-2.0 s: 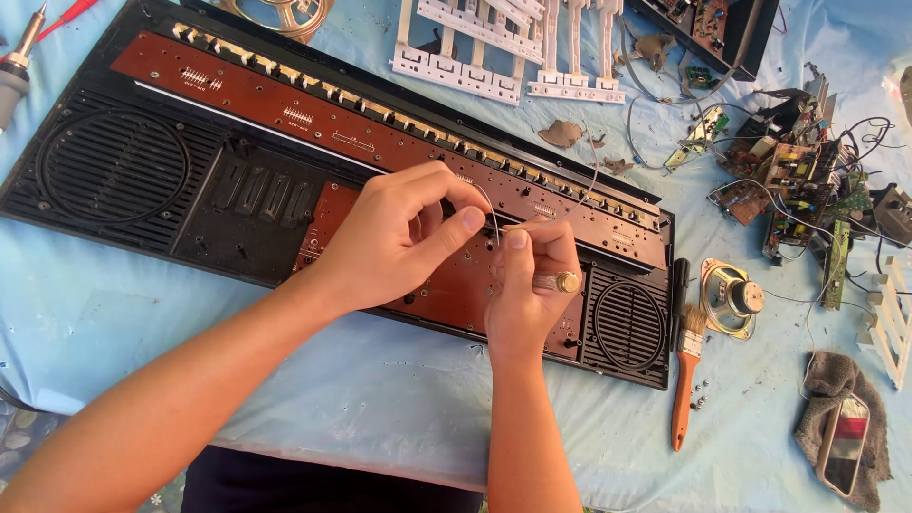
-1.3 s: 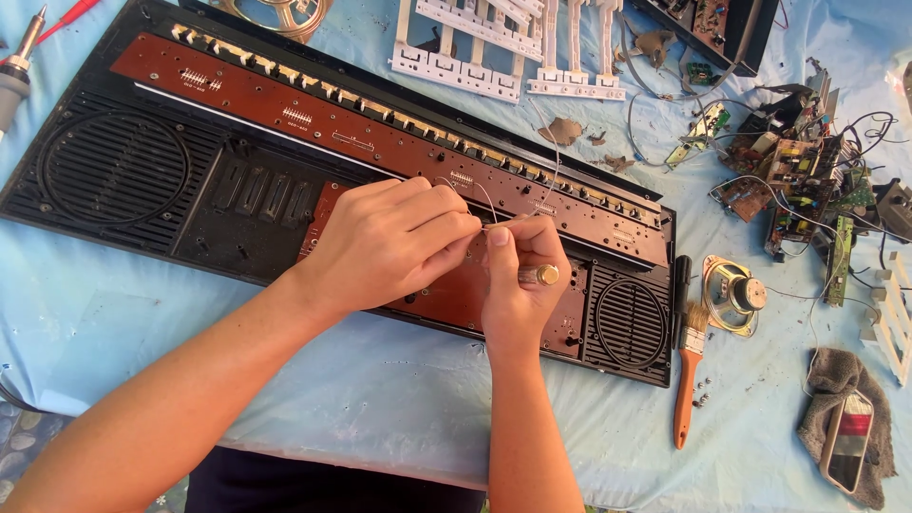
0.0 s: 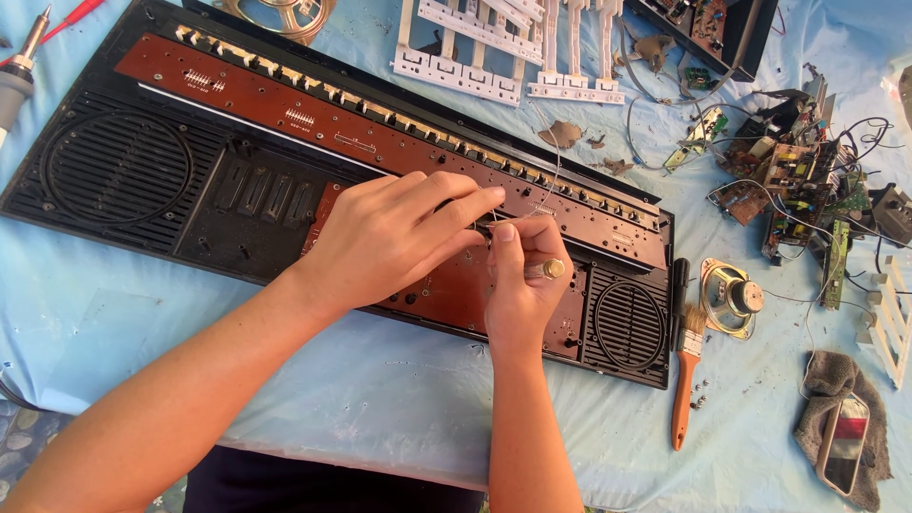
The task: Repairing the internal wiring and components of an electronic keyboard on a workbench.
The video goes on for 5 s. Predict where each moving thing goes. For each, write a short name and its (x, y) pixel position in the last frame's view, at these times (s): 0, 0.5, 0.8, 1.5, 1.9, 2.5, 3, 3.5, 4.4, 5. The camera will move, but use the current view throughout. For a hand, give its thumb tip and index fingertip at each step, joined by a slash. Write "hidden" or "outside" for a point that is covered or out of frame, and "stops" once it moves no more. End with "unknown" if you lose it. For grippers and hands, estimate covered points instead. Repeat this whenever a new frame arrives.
clear-handled screwdriver with gold cap: (539, 269) (539, 271) (542, 271) (550, 267) (549, 266) (543, 268) (544, 266) (540, 267) (448, 245) (442, 245)
thin white wire: (553, 178) (553, 178) (554, 182) (540, 188) (538, 188) (534, 188) (536, 188) (535, 186) (427, 179) (421, 177)
left hand: (484, 224)/(494, 194) (478, 225)/(475, 225) (492, 242)/(481, 203) (478, 221)/(483, 228) (480, 223)/(482, 232) (483, 229)/(475, 224) (481, 223)/(473, 228) (477, 221)/(467, 231) (363, 165)/(379, 161) (359, 168)/(379, 145)
right hand: (504, 222)/(498, 239) (505, 223)/(497, 240) (507, 224)/(500, 235) (510, 224)/(499, 233) (509, 224)/(499, 235) (503, 223)/(494, 234) (505, 223)/(494, 231) (502, 222)/(493, 231) (441, 235)/(429, 231) (430, 228)/(429, 229)

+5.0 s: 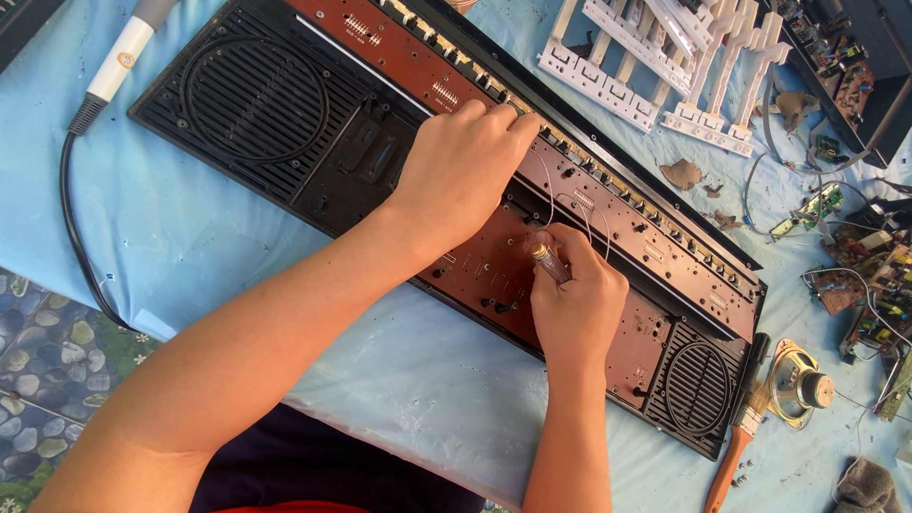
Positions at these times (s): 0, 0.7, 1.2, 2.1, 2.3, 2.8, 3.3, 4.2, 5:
clear-handled screwdriver with gold cap: (549, 261) (547, 260) (546, 255) (545, 255) (546, 253) (644, 307) stops
thin white wire: (549, 185) (553, 186) (551, 184) (548, 183) (548, 182) (674, 211) stops
left hand: (485, 158)/(516, 141) (483, 158)/(518, 137) (480, 159)/(515, 138) (481, 160)/(518, 132) (492, 156)/(519, 134) (587, 254)/(598, 228) (581, 241)/(562, 242) (574, 228)/(580, 242) (586, 227)/(578, 244)
right hand: (542, 240)/(540, 240) (543, 240)/(538, 241) (544, 241)/(539, 239) (540, 242)/(535, 237) (539, 241)/(534, 236) (616, 252)/(603, 254) stops

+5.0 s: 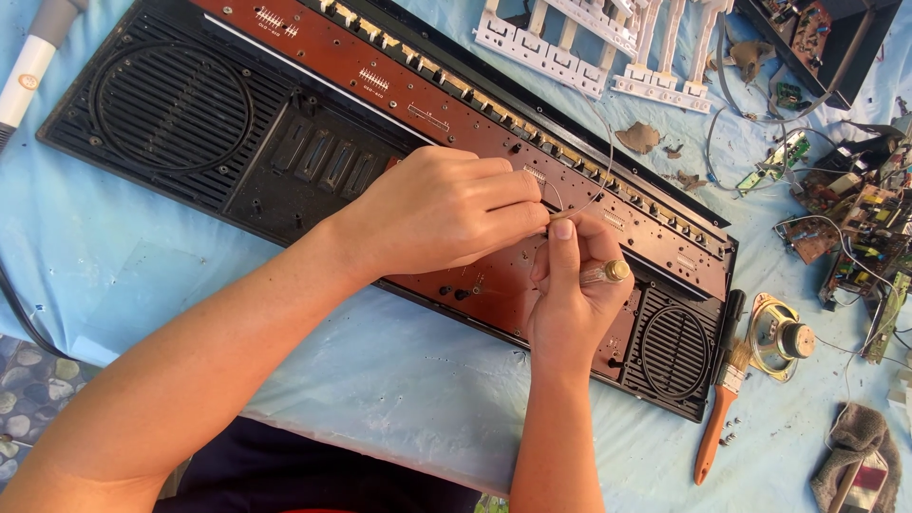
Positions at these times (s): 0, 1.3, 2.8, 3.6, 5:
clear-handled screwdriver with gold cap: (598, 274) (620, 294) (581, 295) (597, 308) (592, 308)
thin white wire: (608, 171) (655, 194) (630, 190) (652, 195) (586, 180)
left hand: (525, 202)/(519, 221) (566, 228)/(567, 214) (535, 215)/(528, 213) (559, 235)/(533, 238) (543, 253)/(538, 252)
right hand: (563, 222)/(552, 227) (600, 235)/(579, 247) (563, 234)/(558, 244) (577, 239)/(566, 235) (575, 251)/(552, 255)

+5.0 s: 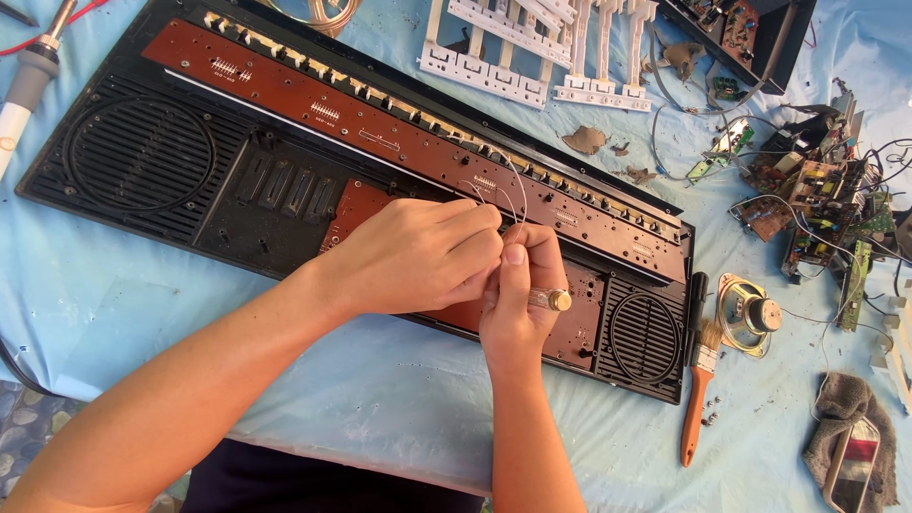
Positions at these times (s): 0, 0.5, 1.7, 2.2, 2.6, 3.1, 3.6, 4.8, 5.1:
clear-handled screwdriver with gold cap: (543, 299) (550, 303) (568, 294) (558, 266) (498, 249) (504, 253) (540, 260) (447, 265) (446, 264)
thin white wire: (520, 182) (533, 176) (561, 182) (532, 173) (451, 167) (461, 175) (528, 159) (388, 203) (389, 200)
left hand: (489, 252)/(484, 252) (492, 256)/(476, 257) (505, 242)/(507, 241) (434, 127)/(416, 140) (378, 138)/(389, 134) (405, 202)/(401, 111) (405, 217)/(393, 90) (375, 181)/(388, 70) (374, 179)/(389, 70)
right hand: (520, 248)/(503, 255) (527, 249)/(513, 252) (541, 241)/(525, 242) (517, 223)/(504, 227) (464, 228)/(454, 239) (480, 236)/(469, 239) (521, 220)/(515, 223) (428, 240)/(421, 245) (428, 242)/(421, 247)

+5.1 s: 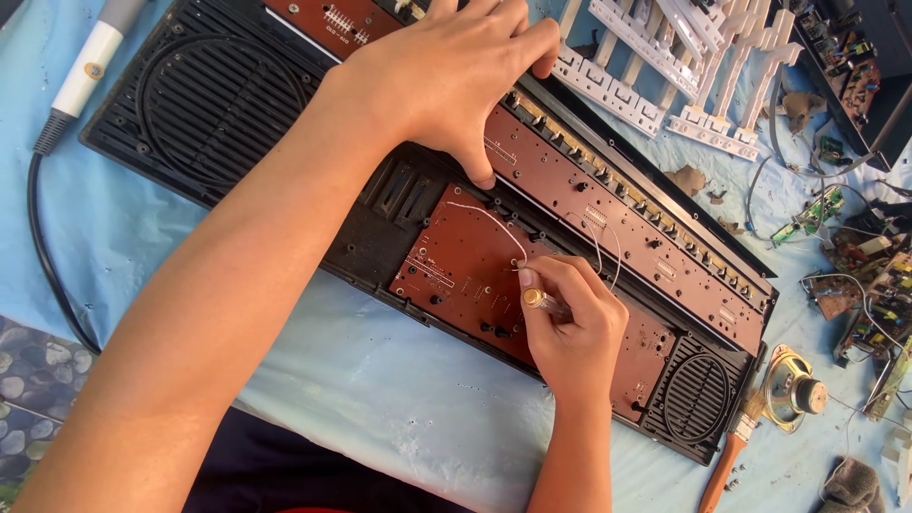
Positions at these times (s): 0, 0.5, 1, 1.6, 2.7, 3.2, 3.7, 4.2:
clear-handled screwdriver with gold cap: (544, 302) (546, 302) (548, 302) (582, 322) (541, 305) (537, 301) (554, 346) (556, 343)
thin white wire: (496, 219) (503, 215) (546, 186) (574, 196) (542, 197) (541, 194) (516, 234) (512, 240)
left hand: (476, 187)/(529, 75) (476, 191)/(527, 77) (488, 192)/(546, 67) (490, 193)/(549, 60) (501, 184)/(584, 35) stops
right hand: (528, 274)/(520, 277) (532, 269)/(527, 272) (547, 251)/(537, 246) (576, 270)/(569, 264) (538, 252)/(536, 244) (535, 247)/(531, 241) (545, 285)/(535, 285) (543, 286)/(535, 292)

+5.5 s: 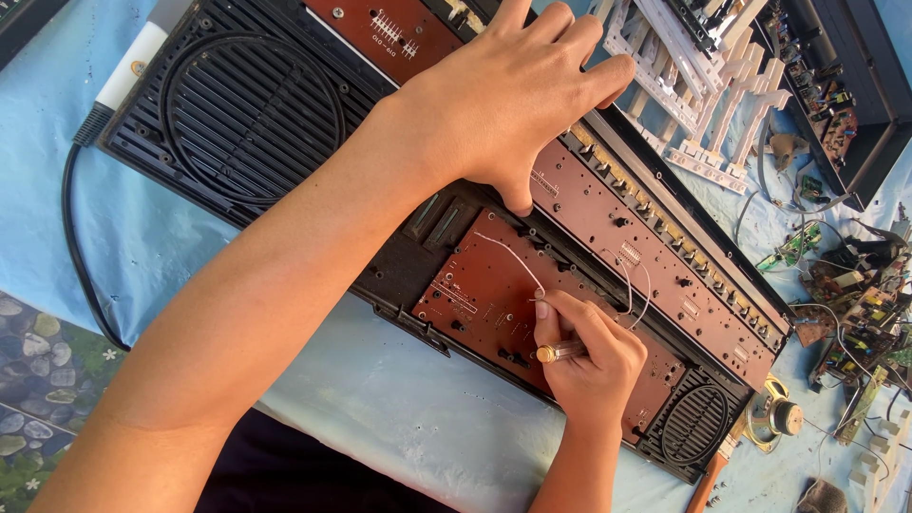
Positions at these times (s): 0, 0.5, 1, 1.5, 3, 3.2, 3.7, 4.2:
clear-handled screwdriver with gold cap: (560, 351) (598, 355) (584, 338) (582, 331) (669, 382) (653, 356) (662, 341) (655, 354)
thin white wire: (516, 256) (590, 245) (575, 240) (576, 236) (736, 294) (652, 279) (711, 277) (710, 283)
left hand: (515, 202)/(619, 67) (511, 203)/(600, 78) (510, 203)/(615, 67) (511, 204)/(617, 66) (650, 308)/(637, 292) (629, 280)/(608, 280) (615, 260)/(597, 278) (621, 279)/(602, 279)
right hand: (551, 297)/(540, 303) (592, 298)/(589, 296) (583, 292)/(576, 289) (582, 285)/(575, 287) (651, 318)/(640, 313) (645, 302)/(624, 298) (642, 299)/(624, 297) (643, 304)/(627, 311)

